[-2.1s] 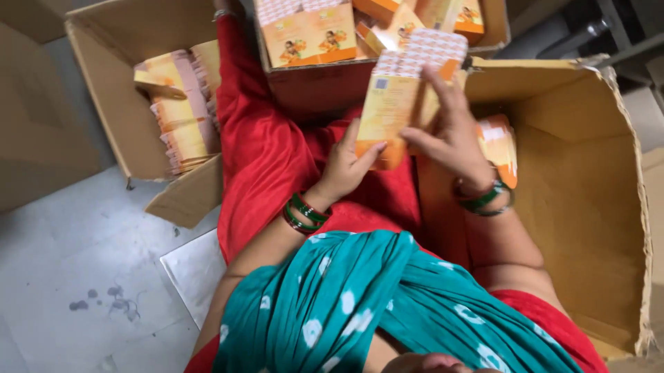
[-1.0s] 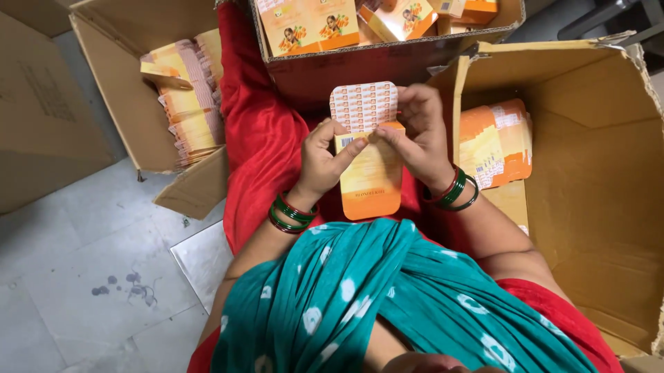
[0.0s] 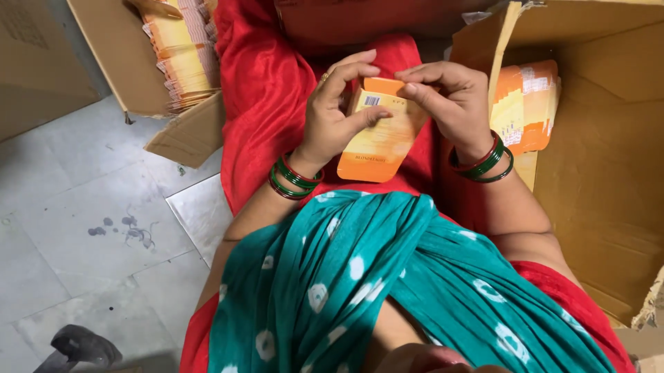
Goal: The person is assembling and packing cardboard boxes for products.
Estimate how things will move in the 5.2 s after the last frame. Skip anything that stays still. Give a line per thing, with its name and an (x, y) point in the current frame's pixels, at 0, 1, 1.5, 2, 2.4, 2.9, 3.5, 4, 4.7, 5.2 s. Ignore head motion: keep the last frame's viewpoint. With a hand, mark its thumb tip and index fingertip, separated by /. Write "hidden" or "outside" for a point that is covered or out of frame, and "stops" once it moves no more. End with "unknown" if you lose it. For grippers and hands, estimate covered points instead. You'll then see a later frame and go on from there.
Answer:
orange and yellow product carton: hidden hidden (522, 113) (538, 69) (365, 73) (380, 75) (392, 122) (386, 120) outside hidden
left hand: (388, 112)/(372, 67) (371, 129)/(367, 97) (378, 121)/(371, 89) (382, 111)/(379, 63) (342, 112)/(389, 97) (370, 101)/(330, 35) (383, 102)/(348, 63) (384, 136)/(354, 54) (397, 102)/(360, 16) (402, 139)/(428, 68)

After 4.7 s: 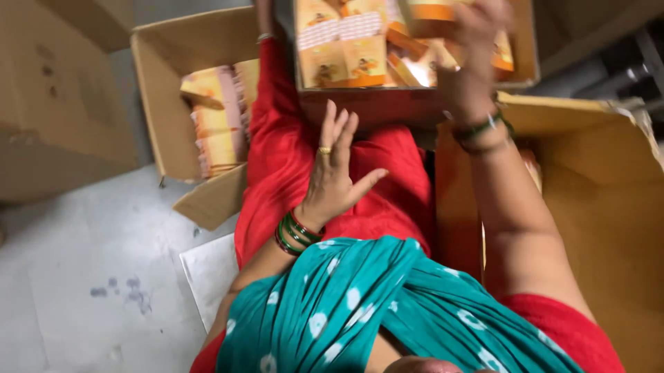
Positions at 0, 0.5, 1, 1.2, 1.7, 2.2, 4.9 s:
orange and yellow product carton: hidden (503, 162) (510, 166) (553, 132) (381, 148) (378, 151) hidden
left hand: (385, 173)/(350, 114) (393, 201)/(411, 144) (392, 207)/(409, 155) (397, 199)/(403, 138) (360, 184)/(393, 177) (372, 170)/(333, 105) (388, 187)/(381, 120)
right hand: (438, 50)/(454, 16) (523, 145)/(550, 143) (523, 159)/(546, 158) (579, 147)/(582, 143) (375, 161)/(395, 105) (379, 149)/(417, 108) (547, 140)/(546, 136)

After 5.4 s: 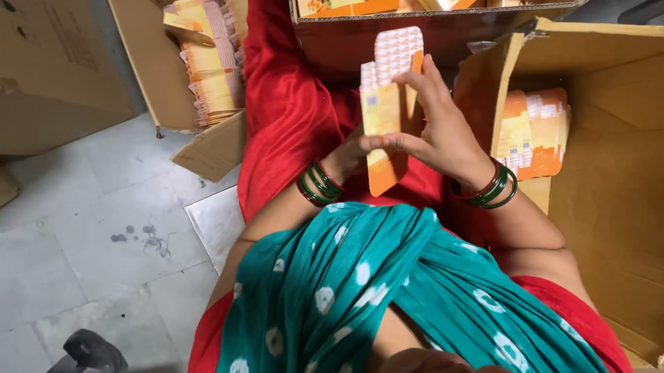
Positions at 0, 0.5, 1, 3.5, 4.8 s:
orange and yellow product carton: (392, 114) (408, 123) (396, 134) hidden hidden
orange and yellow product carton: hidden hidden hidden (596, 98) (389, 136)
left hand: (382, 138)/(412, 98) (397, 123)/(372, 68) (391, 126)/(336, 68) (418, 171)/(414, 95) (387, 141)/(357, 95)
right hand: (386, 136)/(410, 72) (422, 107)/(438, 82) (418, 110)/(428, 103) (658, 109)/(655, 115) (398, 104)/(417, 84)

